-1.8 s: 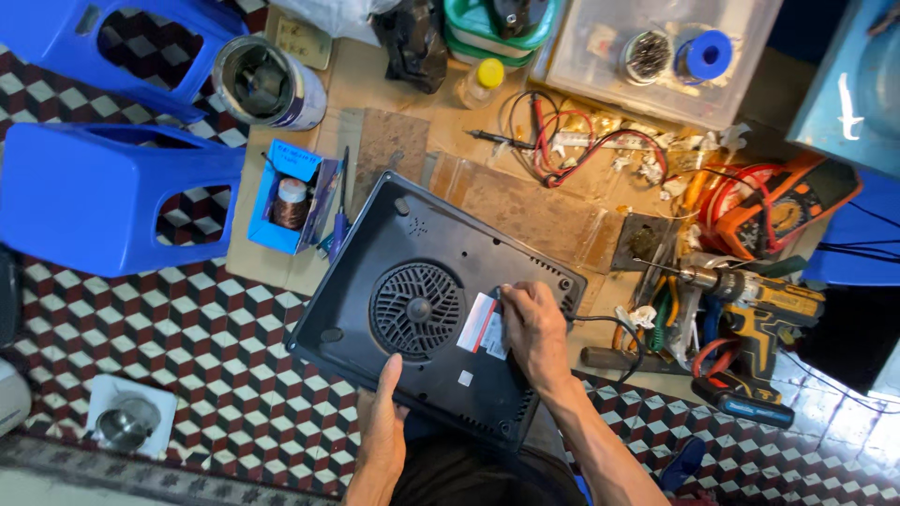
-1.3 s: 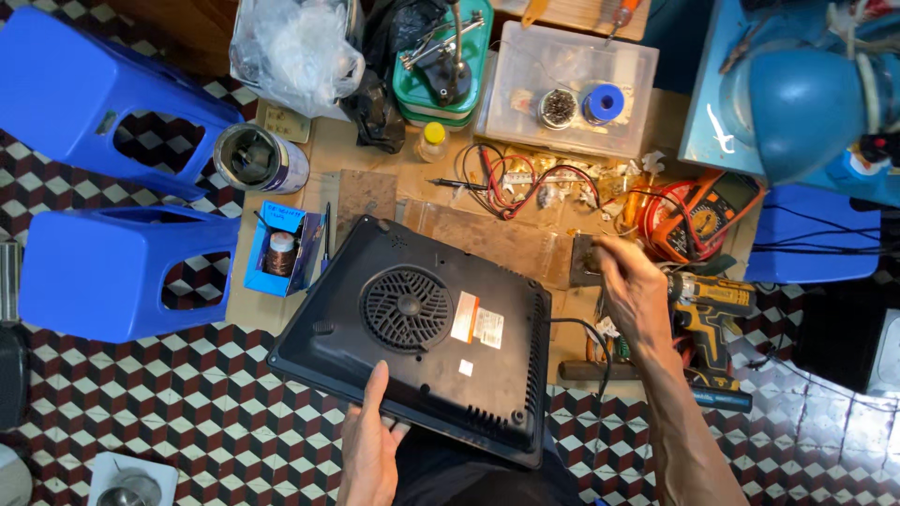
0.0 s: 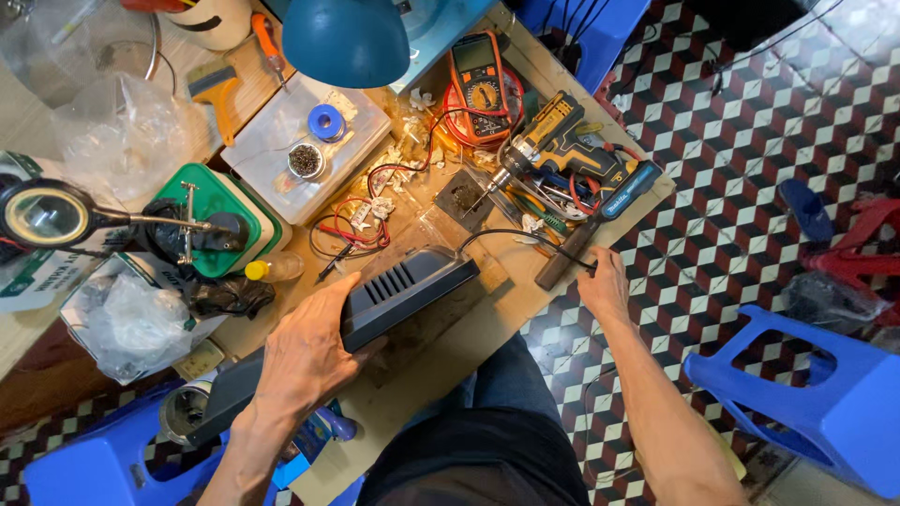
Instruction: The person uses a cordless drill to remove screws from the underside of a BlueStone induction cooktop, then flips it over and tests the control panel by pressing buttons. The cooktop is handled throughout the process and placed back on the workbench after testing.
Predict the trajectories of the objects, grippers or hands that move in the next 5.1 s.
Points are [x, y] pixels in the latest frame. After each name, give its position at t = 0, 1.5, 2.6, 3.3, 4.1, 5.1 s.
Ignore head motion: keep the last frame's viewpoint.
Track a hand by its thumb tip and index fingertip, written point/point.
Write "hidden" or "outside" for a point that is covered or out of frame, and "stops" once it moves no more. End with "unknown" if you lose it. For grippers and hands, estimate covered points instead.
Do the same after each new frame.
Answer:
black BlueStone induction cooktop: [345, 335] [407, 327] [418, 349] [390, 315] [394, 306] [367, 315]
black power cord: [555, 249] [676, 286] [611, 288] [537, 275] [561, 280] [586, 233]
left hand: [378, 339]/[351, 274] [378, 386]/[344, 344] [360, 356]/[370, 342] [330, 338]/[352, 326] [335, 330]/[318, 341] [474, 406]/[463, 394]
right hand: [581, 268]/[591, 243] [732, 315]/[728, 320] [618, 278]/[633, 260] [513, 300]/[497, 277] [537, 321]/[518, 293] [547, 288]/[523, 248]

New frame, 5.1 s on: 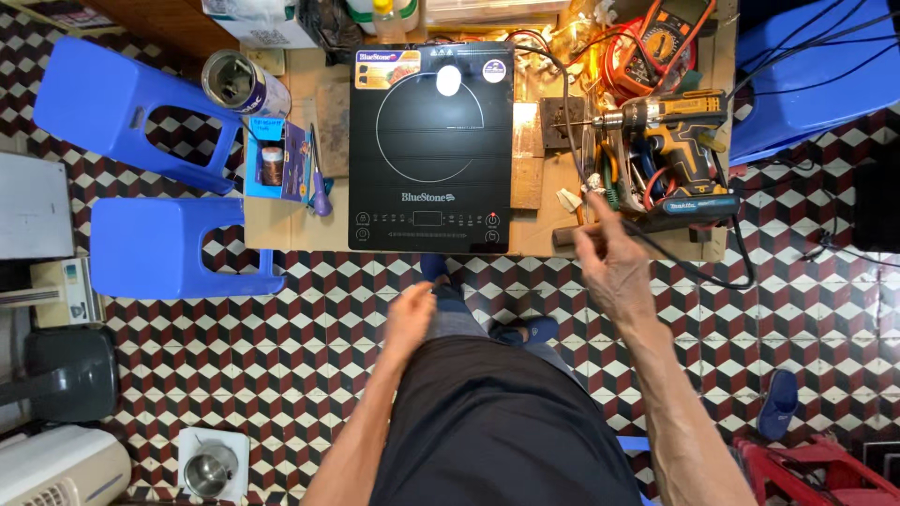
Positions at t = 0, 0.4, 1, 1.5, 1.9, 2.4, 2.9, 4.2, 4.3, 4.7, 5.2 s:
black power cord: [640, 236] [585, 281] stops
left hand: [434, 292]/[432, 280] [364, 268]/[344, 246] [373, 275]/[360, 246] [375, 271]/[360, 245] [374, 270]/[360, 244] [373, 273]/[359, 243] [374, 272]/[360, 243] [377, 272]/[360, 242] [377, 272]/[361, 242] [389, 252]/[360, 236] [415, 238]/[355, 226]
right hand: [579, 241]/[589, 198] [524, 227]/[533, 219] [511, 225]/[521, 231] [507, 224]/[524, 236] [521, 231]/[521, 235] [519, 242]/[520, 241] [512, 237]/[521, 241] [526, 233]/[522, 244] stops

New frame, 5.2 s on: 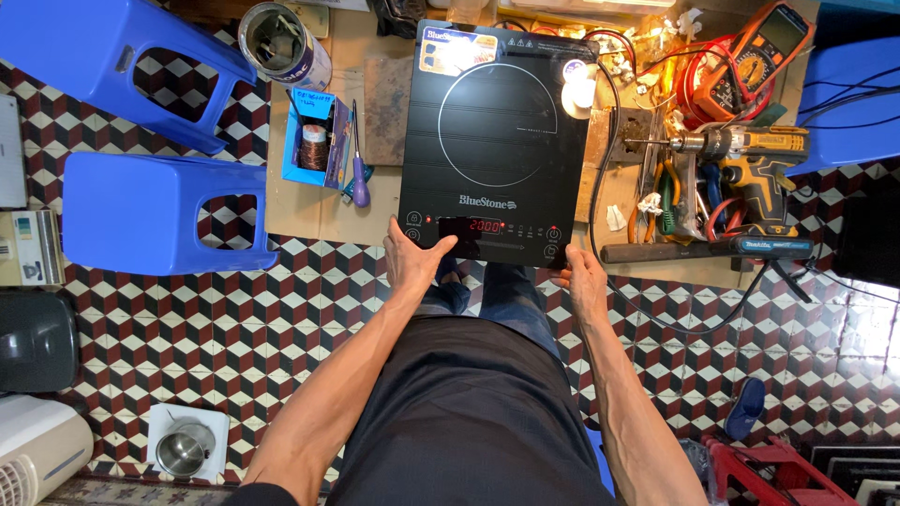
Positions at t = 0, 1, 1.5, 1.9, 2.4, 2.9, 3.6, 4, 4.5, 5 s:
left hand: [456, 240]/[388, 218] [444, 238]/[390, 219] [437, 237]/[392, 220] [425, 255]/[390, 224] [421, 258]/[391, 227] [418, 261]/[390, 229] [413, 271]/[387, 237] stops
right hand: [573, 246]/[564, 252] [572, 247]/[563, 253] [574, 248]/[564, 252] [574, 246]/[563, 253] [573, 244]/[563, 252] [572, 234]/[562, 240] [556, 239]/[559, 248] [552, 237]/[561, 246] [570, 241]/[563, 245] [572, 249]/[561, 254]

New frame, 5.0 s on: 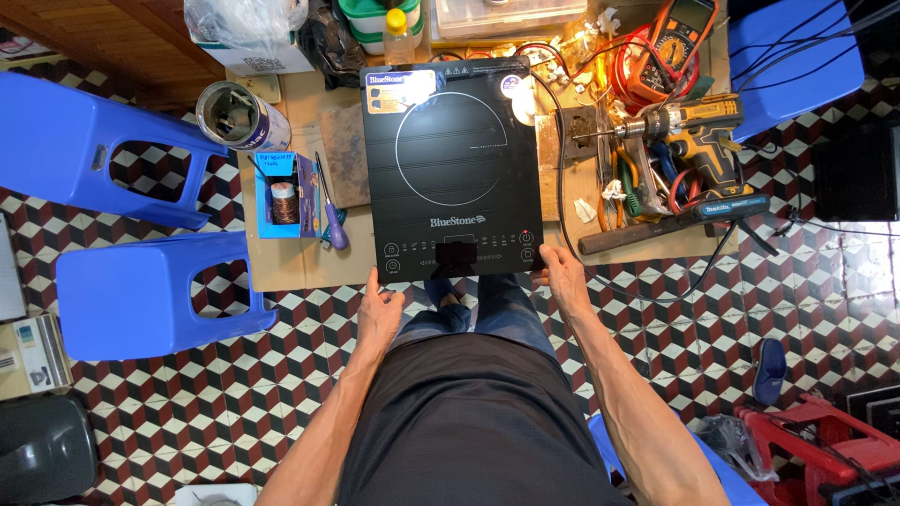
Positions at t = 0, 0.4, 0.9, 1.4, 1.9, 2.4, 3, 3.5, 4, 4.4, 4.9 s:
left hand: [400, 295]/[371, 268] [399, 292]/[370, 265] [399, 289]/[370, 261] [399, 288]/[371, 260] [399, 289]/[373, 262] [387, 259]/[368, 230] [380, 187]/[365, 154] [395, 145]/[399, 100] [389, 150]/[404, 114] stops
right hand: [545, 246]/[537, 253] [545, 246]/[536, 254] [546, 244]/[536, 252] [545, 243]/[536, 250] [546, 245]/[538, 251] [542, 241]/[537, 250] [543, 185]/[552, 181] [534, 184]/[546, 180] [544, 202]/[556, 204] stops

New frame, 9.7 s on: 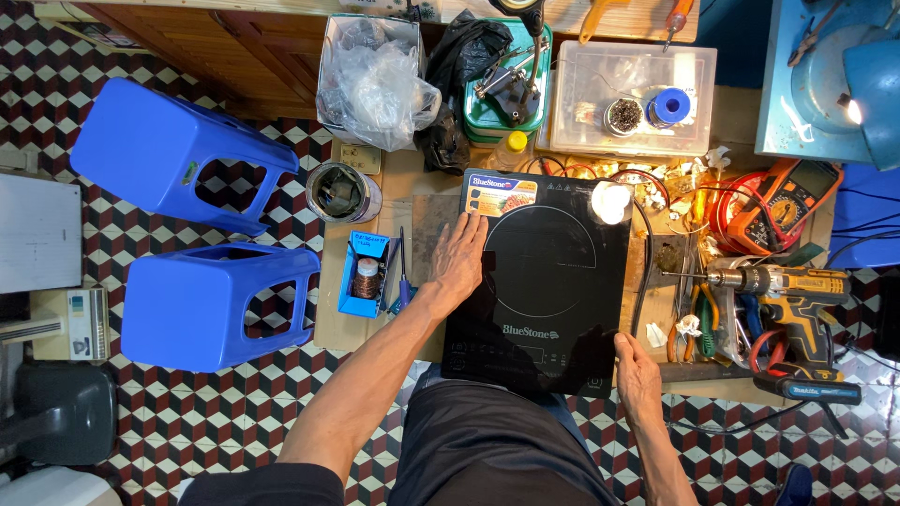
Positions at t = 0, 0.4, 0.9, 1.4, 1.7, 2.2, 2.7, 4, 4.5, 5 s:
right hand: [621, 337]/[622, 335] [621, 337]/[619, 335] [620, 338]/[619, 335] [620, 337]/[619, 334] [621, 339]/[620, 336] [622, 337]/[620, 334] [623, 340]/[622, 336] [623, 345]/[619, 345] [625, 356]/[627, 352] [631, 361]/[630, 357]

